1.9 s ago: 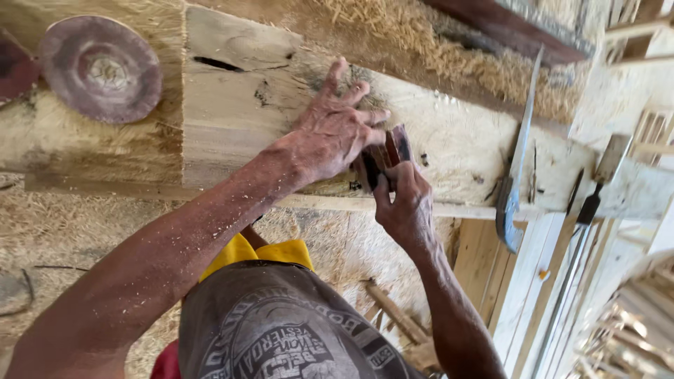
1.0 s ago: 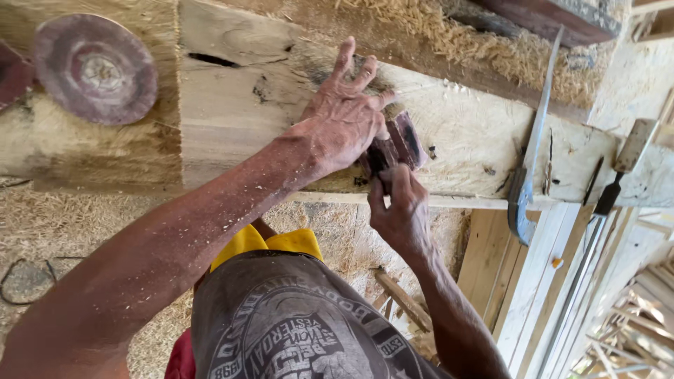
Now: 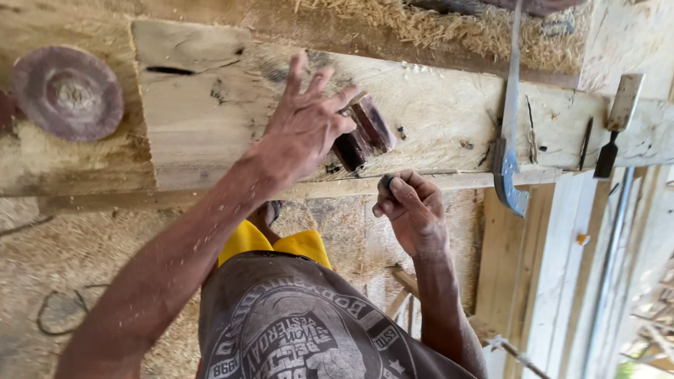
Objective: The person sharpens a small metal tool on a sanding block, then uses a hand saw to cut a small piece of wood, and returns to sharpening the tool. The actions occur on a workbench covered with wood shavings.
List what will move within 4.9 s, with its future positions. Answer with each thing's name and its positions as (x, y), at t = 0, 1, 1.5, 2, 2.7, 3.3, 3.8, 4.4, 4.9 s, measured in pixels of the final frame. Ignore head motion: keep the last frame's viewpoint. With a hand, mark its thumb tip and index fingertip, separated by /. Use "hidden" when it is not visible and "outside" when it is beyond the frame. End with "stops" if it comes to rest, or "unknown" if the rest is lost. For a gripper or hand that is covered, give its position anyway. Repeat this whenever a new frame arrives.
small black block: (386, 185) (395, 186) (417, 154) hidden hidden hidden hidden hidden hidden
creased maroon sandpaper with black streaks: (361, 133) (386, 135) (380, 130) (372, 128) (358, 133) (361, 135) (361, 131) (358, 131) (364, 140)
left hand: (327, 129)/(354, 128) (387, 193)/(386, 183) (390, 149)/(373, 112) (371, 151)/(361, 108) (371, 144)/(351, 98) (370, 142)/(351, 95) (374, 144)/(351, 97) (370, 144)/(351, 97) (368, 144)/(350, 99)
right hand: (397, 184)/(391, 185) (408, 203)/(414, 190) (415, 157)/(416, 144) (382, 136)/(374, 124) (377, 132)/(371, 122) (379, 127)/(376, 120) stops

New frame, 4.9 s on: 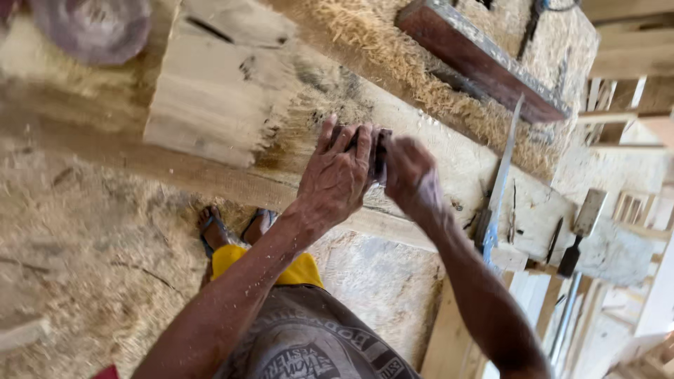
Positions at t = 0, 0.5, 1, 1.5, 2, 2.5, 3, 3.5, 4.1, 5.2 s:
small black block: hidden (384, 128) hidden hidden hidden (464, 200) (456, 217) (414, 214) (390, 182) hidden
creased maroon sandpaper with black streaks: (375, 151) (377, 149) (377, 141) (377, 141) (396, 161) (557, 220) (557, 220) (557, 220) (416, 160) (371, 125)
left hand: (369, 163)/(363, 116) (366, 168)/(365, 116) (365, 167)/(368, 111) (362, 162)/(370, 105) (369, 169)/(377, 115) (446, 209)/(465, 198) (443, 220)/(457, 213) (402, 211)/(415, 207) (347, 175)/(350, 129) (341, 171)/(340, 115)
right hand: (385, 154)/(383, 146) (386, 141)/(385, 136) (380, 151)/(378, 143) (379, 158)/(378, 142) (390, 145)/(391, 135) (460, 209)/(466, 193) (455, 233)/(463, 210) (411, 226)/(417, 207) (386, 183)/(388, 171) (350, 160)/(354, 151)

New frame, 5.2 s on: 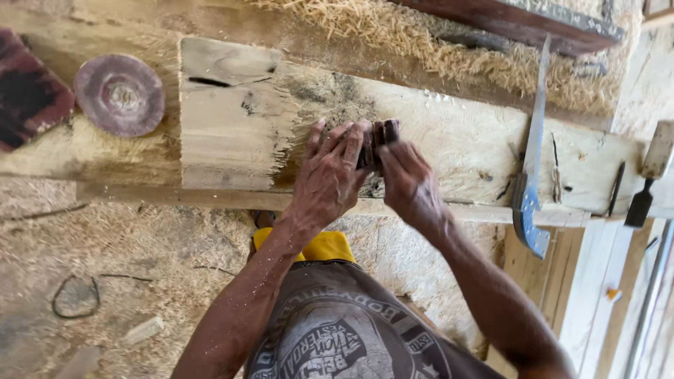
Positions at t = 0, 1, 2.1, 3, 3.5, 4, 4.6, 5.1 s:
small black block: hidden hidden hidden (435, 163) (436, 159) (417, 157) hidden hidden
creased maroon sandpaper with black streaks: (377, 142) (380, 139) (375, 149) (393, 149) (396, 146) (391, 149) (379, 146) (380, 151)
left hand: (369, 173)/(360, 125) (369, 168)/(360, 116) (374, 173)/(366, 119) (368, 177)/(373, 120) (368, 179)/(376, 128) (366, 177)/(370, 127) (376, 176)/(364, 127) (372, 177)/(360, 130)
right hand: (378, 160)/(380, 151) (379, 154)/(379, 145) (382, 162)/(384, 147) (444, 171)/(435, 161) (446, 171)/(438, 160) (417, 161)/(418, 151) (378, 161)/(380, 154) (383, 162)/(381, 155)

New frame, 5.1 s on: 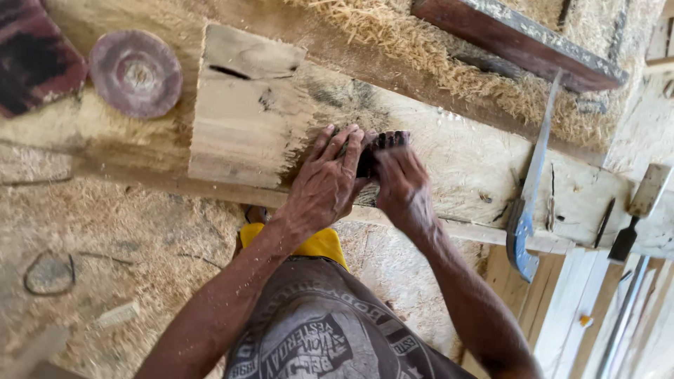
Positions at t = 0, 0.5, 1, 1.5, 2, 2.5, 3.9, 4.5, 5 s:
small black block: hidden hidden hidden (415, 188) (437, 194) (425, 199) (464, 213) (468, 214) (458, 212)
creased maroon sandpaper with black streaks: (376, 152) (380, 149) (371, 160) (384, 155) (390, 151) stops
left hand: (367, 178)/(357, 130) (370, 174)/(358, 125) (366, 179)/(360, 131) (379, 186)/(387, 163) (427, 205)/(448, 190) (424, 205)/(442, 197) (465, 209)/(484, 206) (461, 214)/(477, 210) (447, 210)/(443, 206)
right hand: (379, 163)/(378, 156) (381, 165)/(378, 157) (387, 168)/(385, 159) (419, 192)/(411, 188) (439, 202)/(427, 206) (418, 202)/(405, 200) (465, 221)/(466, 210) (460, 222)/(464, 213) (470, 223)/(479, 218)

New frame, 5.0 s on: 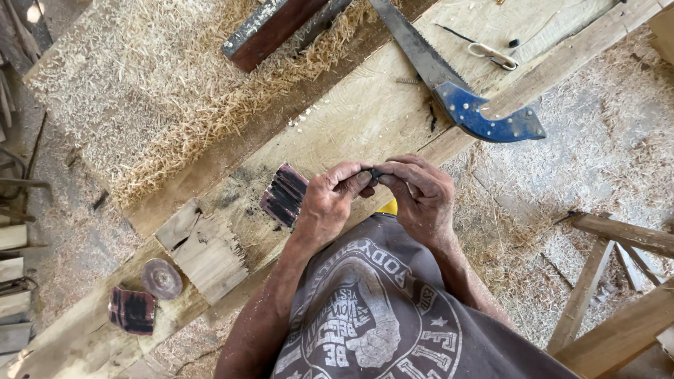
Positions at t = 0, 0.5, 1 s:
left hand: (369, 178)/(375, 171) (362, 174)/(370, 174) (363, 165)/(373, 167)

